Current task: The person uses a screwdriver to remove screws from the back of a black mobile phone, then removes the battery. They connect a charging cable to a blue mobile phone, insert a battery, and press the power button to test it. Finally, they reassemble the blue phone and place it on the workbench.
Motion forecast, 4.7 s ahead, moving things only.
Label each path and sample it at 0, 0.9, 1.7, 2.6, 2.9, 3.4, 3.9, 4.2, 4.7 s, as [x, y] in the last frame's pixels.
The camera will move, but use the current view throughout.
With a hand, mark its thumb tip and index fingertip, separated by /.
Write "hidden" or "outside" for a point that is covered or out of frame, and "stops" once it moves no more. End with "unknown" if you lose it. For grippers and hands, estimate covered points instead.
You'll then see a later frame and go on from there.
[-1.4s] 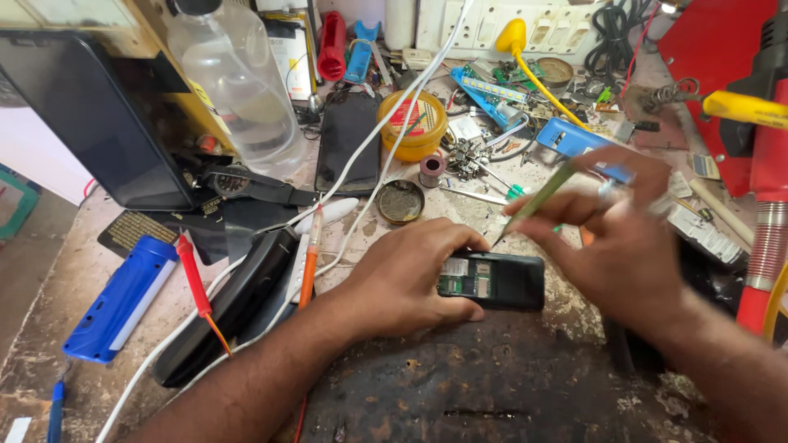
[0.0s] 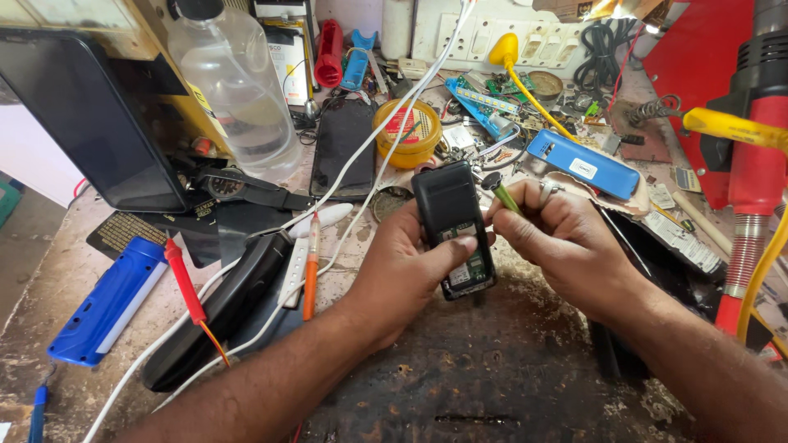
black mobile phone with open back: [453, 230] [462, 226] [471, 234] [471, 259] [470, 260] [463, 260] [461, 261] [460, 262] [454, 260]
olive-green precision screwdriver: [507, 202] [516, 208] [532, 198] [596, 207] [586, 209] [558, 208] [547, 203] [538, 202] [529, 195]
left hand: [472, 241]/[477, 213] [481, 245]/[490, 210] [483, 274]/[482, 198] [479, 302]/[481, 226] [479, 300]/[483, 227] [473, 291]/[469, 232] [472, 289]/[464, 230] [471, 287]/[463, 231] [468, 284]/[461, 234]
right hand: [501, 220]/[494, 227] [495, 216]/[496, 217] [532, 217]/[524, 202] [566, 222]/[583, 205] [561, 229]/[633, 176] [580, 209]/[614, 187] [540, 220]/[591, 174] [521, 222]/[578, 172] [515, 224]/[562, 167]

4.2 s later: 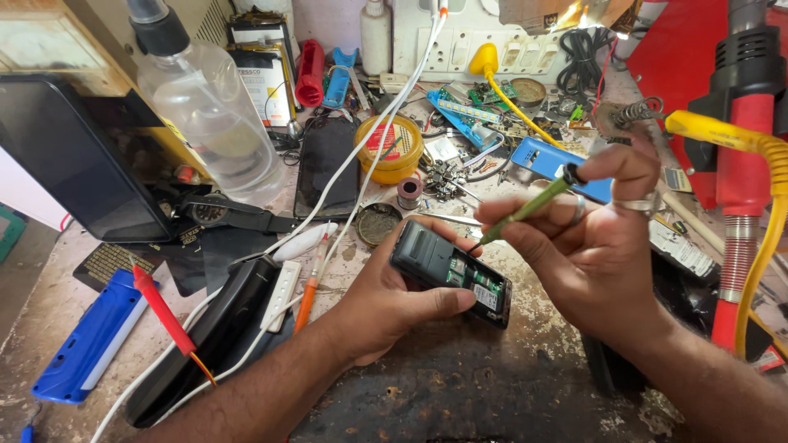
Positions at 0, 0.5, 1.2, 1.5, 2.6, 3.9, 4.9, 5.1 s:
black mobile phone with open back: [452, 273] [446, 272] [450, 277] [449, 277] [399, 215] [453, 279] [445, 300] [442, 301]
olive-green precision screwdriver: [527, 209] [518, 202] [525, 207] [523, 209] [492, 237] [507, 219] [527, 185] [570, 188]
left hand: [463, 299]/[453, 241] [461, 295]/[452, 245] [464, 303]/[454, 249] [464, 299]/[453, 246] [382, 210]/[387, 179] [475, 285]/[483, 236] [473, 288]/[481, 249] [464, 284]/[474, 254]
right hand: [511, 230]/[565, 177] [506, 233]/[549, 172] [499, 230]/[569, 176] [495, 235]/[566, 180] [475, 255]/[481, 248] [502, 247]/[491, 243] [534, 216]/[520, 191] [549, 203]/[569, 169]

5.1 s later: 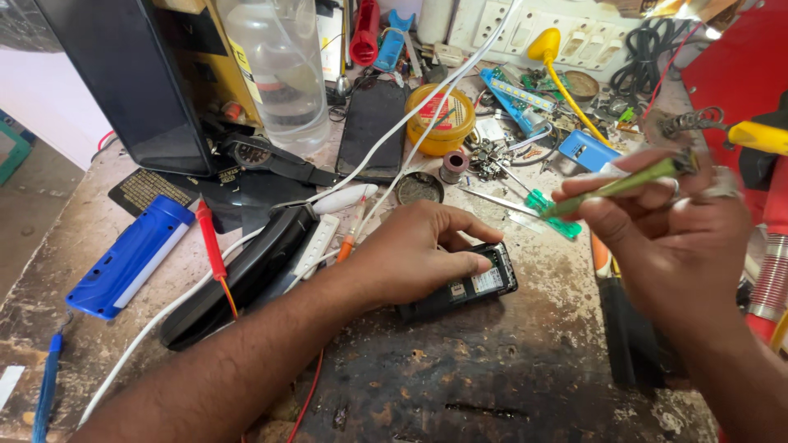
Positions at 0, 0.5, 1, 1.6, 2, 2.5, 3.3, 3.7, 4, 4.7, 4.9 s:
black mobile phone with open back: [458, 283] [459, 286] [458, 286] [455, 287] [452, 288] [453, 288] [452, 287] [451, 286] [449, 286] [451, 277] [447, 248]
olive-green precision screwdriver: [609, 190] [576, 213] [565, 219] [559, 238] [549, 234] [538, 237] [542, 226] [543, 222] [541, 221] [569, 189] [560, 179]
left hand: [483, 269]/[496, 243] [483, 272]/[497, 246] [484, 271]/[497, 247] [480, 276]/[484, 243] [478, 275]/[486, 250] [479, 273]/[488, 249] [475, 273]/[483, 248] [477, 271]/[483, 247] [475, 270]/[483, 248] [474, 261]/[481, 237] [459, 217]/[458, 195]
right hand: [585, 201]/[612, 170] [554, 237]/[597, 197] [548, 238]/[636, 219] [529, 253]/[602, 252] [532, 256]/[588, 224] [516, 255]/[577, 221] [519, 253]/[530, 208] [520, 247]/[566, 196] [510, 246]/[565, 201] [539, 207]/[593, 162] [551, 191]/[539, 163]

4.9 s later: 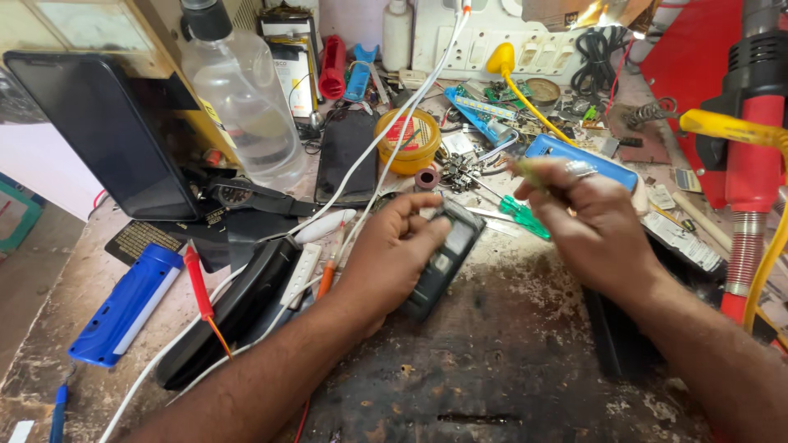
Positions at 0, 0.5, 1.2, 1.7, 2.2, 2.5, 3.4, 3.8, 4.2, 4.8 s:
black mobile phone with open back: [438, 260] [446, 244] [486, 249] [491, 256] [486, 265] [485, 272] [490, 281] stops
olive-green precision screwdriver: [537, 180] [497, 229] [526, 189] [521, 198] [507, 209] [534, 186] [539, 198] [522, 199] [518, 210] [512, 209]
left hand: [445, 228]/[443, 207] [453, 222]/[446, 184] [491, 252]/[486, 196] [493, 243]/[491, 207] [479, 240]/[477, 216] [471, 247]/[481, 210] [477, 251]/[481, 227] [480, 252]/[484, 223] [480, 248]/[488, 224] [484, 249]/[491, 227]
right hand: [530, 192]/[515, 167] [500, 232]/[494, 218] [510, 202]/[501, 205] [501, 208]/[493, 210] [493, 225]/[487, 212] [523, 209]/[513, 191] [527, 219]/[593, 185] [524, 223]/[572, 181] [514, 228]/[571, 193] [485, 237]/[546, 197]

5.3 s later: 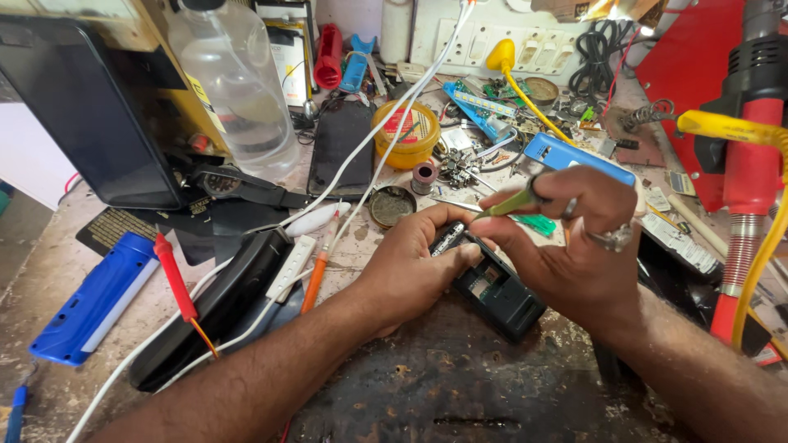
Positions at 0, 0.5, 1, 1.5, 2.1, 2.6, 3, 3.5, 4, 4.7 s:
black mobile phone with open back: [489, 281] [495, 280] [494, 277] [493, 277] [491, 274] [475, 258] [475, 259] [475, 257] [468, 250] [452, 289]
olive-green precision screwdriver: [511, 203] [512, 203] [517, 198] [513, 202] [513, 190] [558, 198] [544, 204] [539, 217] [528, 210] [555, 202]
left hand: [479, 252]/[484, 231] [487, 247]/[488, 230] [483, 247]/[485, 230] [481, 246]/[486, 227] [481, 244]/[486, 226] [466, 249]/[463, 203] [467, 249]/[464, 203] [466, 244]/[463, 203] [460, 229]/[444, 192] [486, 272]/[484, 270]
right hand: [483, 231]/[543, 182] [495, 226]/[536, 182] [507, 226]/[532, 176] [493, 220]/[556, 174] [485, 215]/[547, 166] [527, 223]/[591, 155] [522, 236]/[542, 194] [521, 235]/[585, 196] [507, 234]/[573, 187] [530, 225]/[621, 163]

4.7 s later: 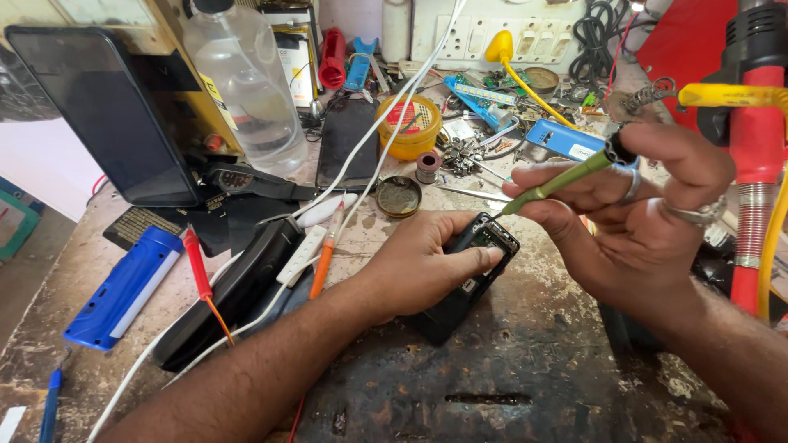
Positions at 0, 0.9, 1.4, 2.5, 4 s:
black mobile phone with open back: [462, 279] [446, 274] [439, 271] [451, 250] [462, 255]
olive-green precision screwdriver: [558, 182] [500, 224] [482, 209] [551, 141] [523, 214]
left hand: [495, 260]/[494, 260] [483, 251]/[489, 245] [480, 244]/[489, 239] [458, 259]/[464, 234] [468, 263]/[481, 240]
right hand: [535, 209]/[620, 137] [501, 244]/[524, 226] [472, 228]/[503, 193] [545, 157]/[542, 98] [516, 232]/[573, 198]

